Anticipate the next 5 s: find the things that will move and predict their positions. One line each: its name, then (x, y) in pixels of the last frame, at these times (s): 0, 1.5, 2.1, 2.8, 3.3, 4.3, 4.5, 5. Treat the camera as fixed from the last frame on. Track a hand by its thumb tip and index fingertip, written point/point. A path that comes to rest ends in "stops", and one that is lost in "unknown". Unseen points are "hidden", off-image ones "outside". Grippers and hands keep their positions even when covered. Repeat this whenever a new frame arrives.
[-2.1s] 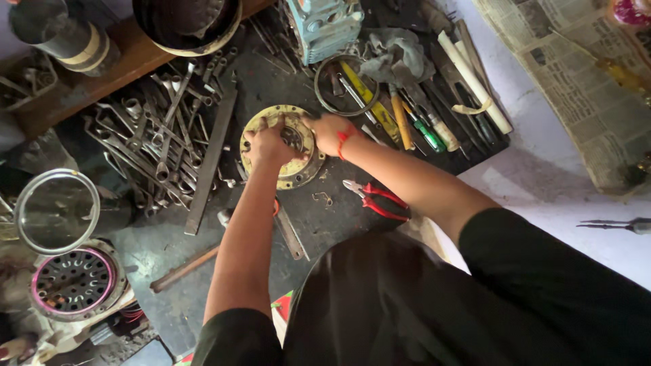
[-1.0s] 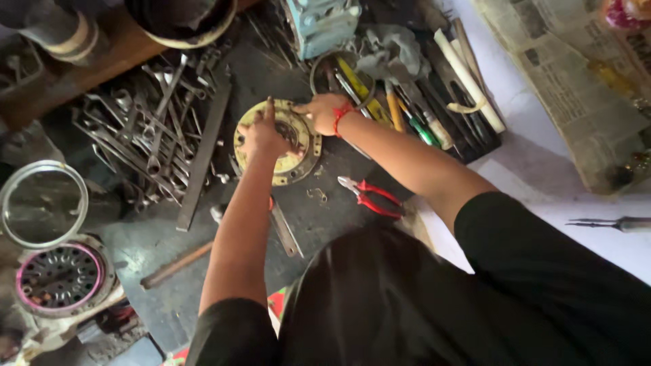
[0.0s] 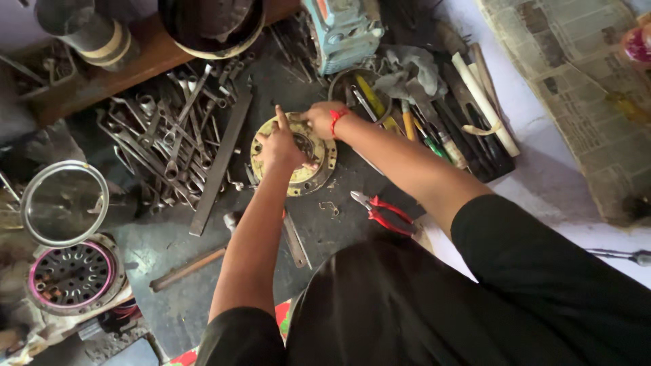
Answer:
round yellow metal flange with bolt holes: (293, 153) (294, 144) (290, 138) (294, 139) stops
small dark piece of sandpaper: (304, 118) (352, 133) (337, 135) (329, 125) (336, 130) (324, 118) (322, 119) (302, 107)
left hand: (314, 167)/(275, 103) (319, 180)/(302, 112) (314, 144)/(270, 105) (312, 157)/(272, 106) (313, 157)/(275, 109) stops
right hand: (311, 124)/(295, 116) (359, 148)/(356, 125) (344, 156)/(337, 134) (334, 140)/(330, 132) (342, 147)/(332, 131) (338, 128)/(321, 116) (341, 129)/(321, 120) (322, 118)/(298, 110)

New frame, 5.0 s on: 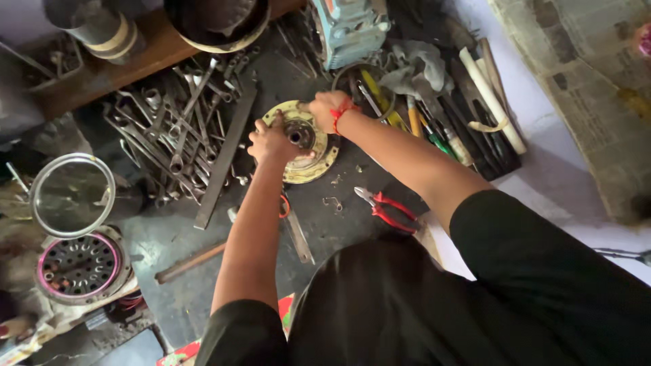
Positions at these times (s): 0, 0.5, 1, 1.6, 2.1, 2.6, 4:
small dark piece of sandpaper: (303, 106) (315, 110) (333, 126) (337, 132) (337, 131) (338, 150) (337, 134)
left hand: (313, 158)/(277, 113) (313, 160)/(277, 114) (312, 160)/(276, 114) (314, 159)/(276, 110) (316, 160)/(278, 113) (318, 168)/(307, 107) (319, 156)/(292, 107)
right hand: (323, 117)/(299, 110) (324, 122)/(311, 112) (342, 142)/(328, 128) (342, 149)/(332, 132) (341, 147)/(331, 129) (343, 166)/(334, 150) (341, 156)/(334, 135)

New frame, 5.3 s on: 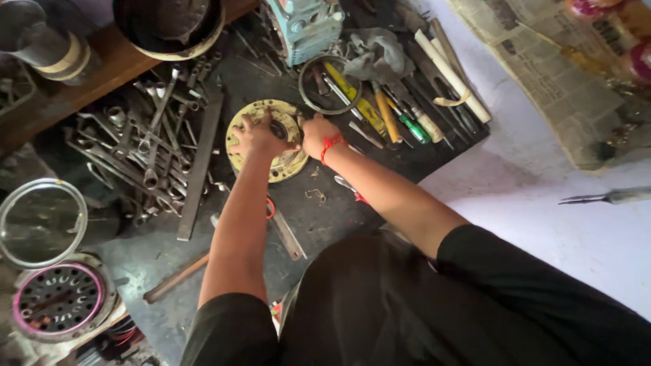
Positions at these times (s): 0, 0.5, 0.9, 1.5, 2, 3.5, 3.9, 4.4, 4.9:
small dark piece of sandpaper: (303, 117) (302, 119) (302, 118) (315, 127) (312, 128) (309, 141) (309, 138) (317, 133) (318, 133)
left hand: (300, 152)/(268, 109) (299, 152)/(266, 108) (299, 152)/(266, 108) (299, 152)/(269, 107) (300, 151)/(268, 106) (297, 154)/(266, 110) (297, 154)/(264, 107) (303, 141)/(266, 95) (298, 152)/(257, 111)
right hand: (306, 137)/(301, 118) (310, 135)/(300, 117) (309, 132)/(298, 115) (321, 143)/(309, 128) (317, 145)/(309, 136) (317, 154)/(306, 143) (313, 153)/(304, 142) (322, 152)/(317, 132) (322, 148)/(315, 131)

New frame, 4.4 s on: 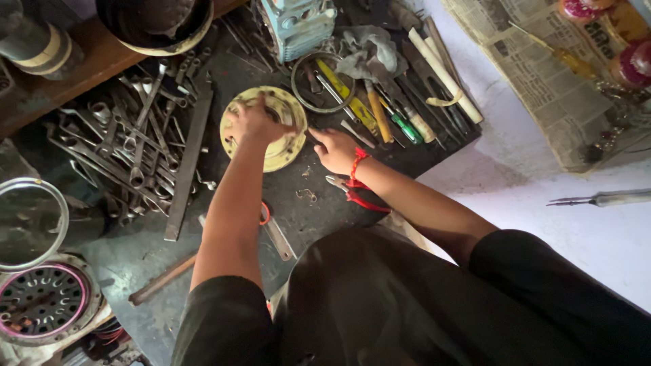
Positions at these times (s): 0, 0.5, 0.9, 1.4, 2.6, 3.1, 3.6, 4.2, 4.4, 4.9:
round yellow metal flange with bolt holes: (263, 129) (267, 139) stops
small dark piece of sandpaper: (311, 129) (313, 129) (301, 118) (309, 132) (302, 125) (296, 119) (290, 114) (295, 113) stops
left hand: (298, 137)/(261, 90) (292, 147)/(251, 106) stops
right hand: (317, 148)/(311, 128) (317, 144)/(310, 127) (303, 130)/(306, 130) (312, 145)/(307, 136) (307, 137)/(307, 138) (301, 132)/(294, 117) (300, 127)/(287, 113) (308, 122)/(293, 117) (306, 126)/(291, 114) (304, 124)/(289, 110)

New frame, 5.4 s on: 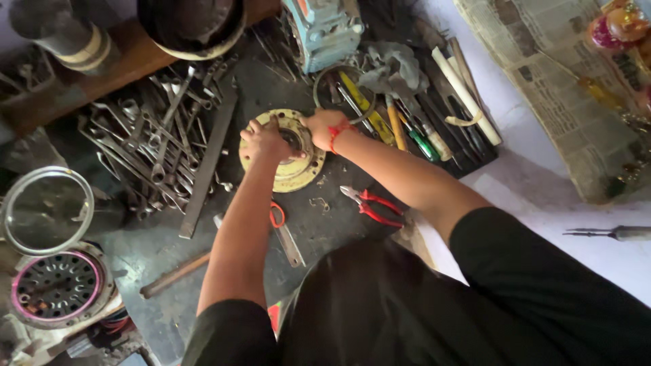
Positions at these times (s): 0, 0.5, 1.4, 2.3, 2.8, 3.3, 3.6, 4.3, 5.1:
small dark piece of sandpaper: (305, 117) (308, 121) (324, 141) (323, 149) (319, 135) (309, 125) (304, 121) (304, 121) (316, 143)
left hand: (304, 160)/(274, 117) (304, 160)/(273, 117) (307, 154)/(270, 113) (303, 172)/(300, 119) (308, 157)/(278, 111) stops
right hand: (319, 132)/(300, 116) (322, 134)/(305, 120) (323, 155)/(323, 146) (324, 161)/(324, 157) (324, 150)/(317, 136) (309, 141)/(311, 136) (309, 132)/(300, 121) (309, 133)/(301, 125) (320, 156)/(314, 145)

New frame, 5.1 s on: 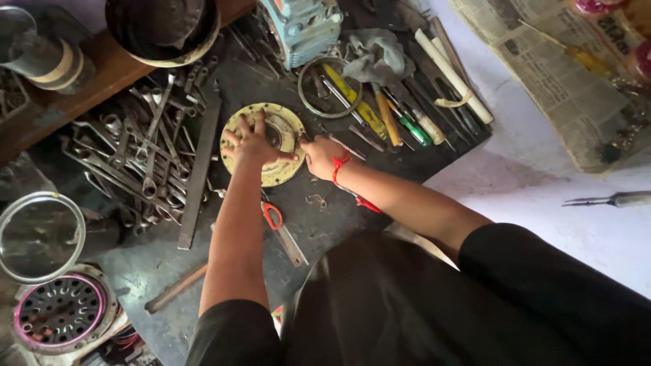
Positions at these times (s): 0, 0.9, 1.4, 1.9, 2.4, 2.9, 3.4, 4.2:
small dark piece of sandpaper: (304, 140) (297, 123) (304, 149) (304, 150) (314, 127) (298, 114) (310, 128) (307, 125)
left hand: (297, 162)/(259, 110) (297, 161)/(260, 109) (297, 161)/(260, 109) (285, 171)/(260, 107) (303, 150)/(245, 116) (296, 156)/(253, 113) stops
right hand: (309, 154)/(303, 143) (302, 139)/(293, 121) (307, 162)/(301, 151) (310, 166)/(302, 152) (318, 141)/(312, 125) (310, 124)/(299, 116) (317, 140)/(308, 130) (313, 134)/(303, 123)

